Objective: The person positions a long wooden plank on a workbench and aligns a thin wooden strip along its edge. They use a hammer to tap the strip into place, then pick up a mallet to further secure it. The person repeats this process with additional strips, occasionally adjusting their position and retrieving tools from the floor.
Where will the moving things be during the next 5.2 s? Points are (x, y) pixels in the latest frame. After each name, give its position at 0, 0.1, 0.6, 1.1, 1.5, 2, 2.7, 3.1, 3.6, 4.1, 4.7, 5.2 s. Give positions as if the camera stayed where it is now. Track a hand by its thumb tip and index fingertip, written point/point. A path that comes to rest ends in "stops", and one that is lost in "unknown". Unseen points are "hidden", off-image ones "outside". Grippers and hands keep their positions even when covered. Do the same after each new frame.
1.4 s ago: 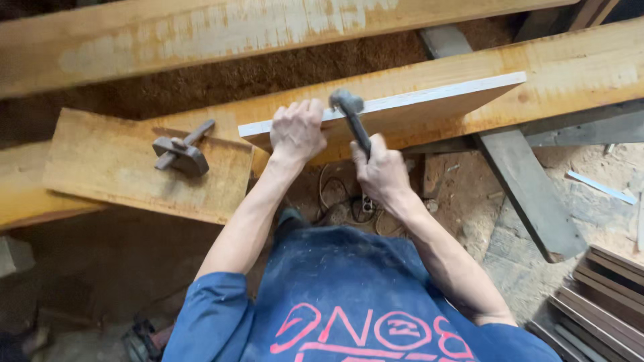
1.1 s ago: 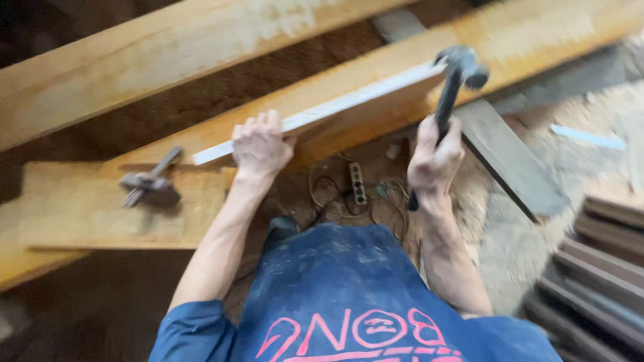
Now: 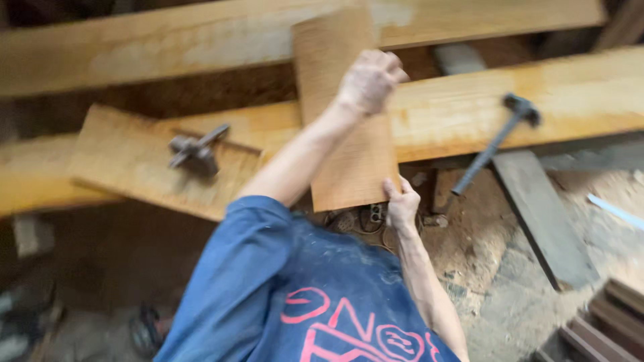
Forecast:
wooden board with white edge strip: (344, 111) (342, 110) (342, 107) (342, 107) (340, 101) (285, 99) (299, 87) (311, 82) (311, 83) (315, 90) (324, 101) (331, 96)
dark wooden marking gauge: (195, 152) (195, 152) (198, 152) (310, 143) (396, 175) (327, 171) (325, 107) (335, 88) outside outside (353, 110) (359, 139)
left hand: (380, 92)/(395, 84) (369, 121)/(380, 111) (184, 157)/(180, 168) (283, 152)/(284, 147) (364, 177)/(347, 148) (296, 164)/(297, 137) (329, 169)/(303, 120) (345, 135)/(317, 93) (339, 134)/(304, 84) (340, 134)/(303, 81) (346, 207)/(329, 133) (340, 198)/(331, 129)
right hand: (386, 180)/(391, 173) (382, 185)/(392, 183) (283, 179)/(286, 163) (298, 172)/(326, 127) (398, 181)/(408, 161) (334, 182)/(339, 154) (317, 129)/(336, 99) (319, 86)/(344, 75) outside outside (340, 118)/(355, 100) (344, 138)/(360, 124)

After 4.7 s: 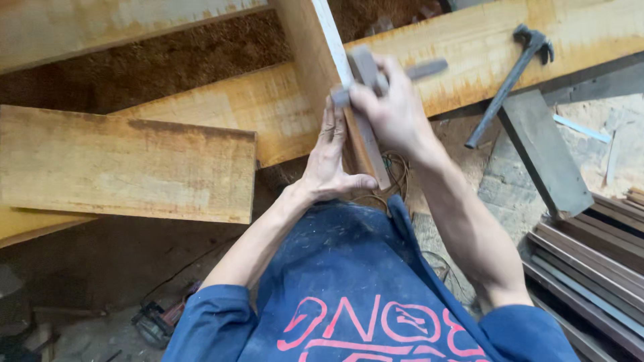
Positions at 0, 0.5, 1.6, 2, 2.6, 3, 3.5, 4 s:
wooden board with white edge strip: (327, 70) (335, 63) (319, 87) (336, 54) hidden hidden hidden hidden
dark wooden marking gauge: (368, 80) (383, 117) (418, 118) (370, 78) hidden hidden hidden hidden
left hand: (370, 193)/(338, 110) (364, 186)/(338, 104) (356, 156)/(346, 151) (324, 154)/(309, 148) (182, 206)/(180, 200) (255, 296)/(257, 291) (320, 255)/(331, 249) (289, 317)/(291, 311)
right hand: (357, 95)/(368, 67) (368, 120)/(380, 97) (414, 139)/(435, 98) (379, 93)/(386, 66) (193, 212)/(180, 193) (177, 278)/(165, 273) (209, 276)/(201, 274) outside

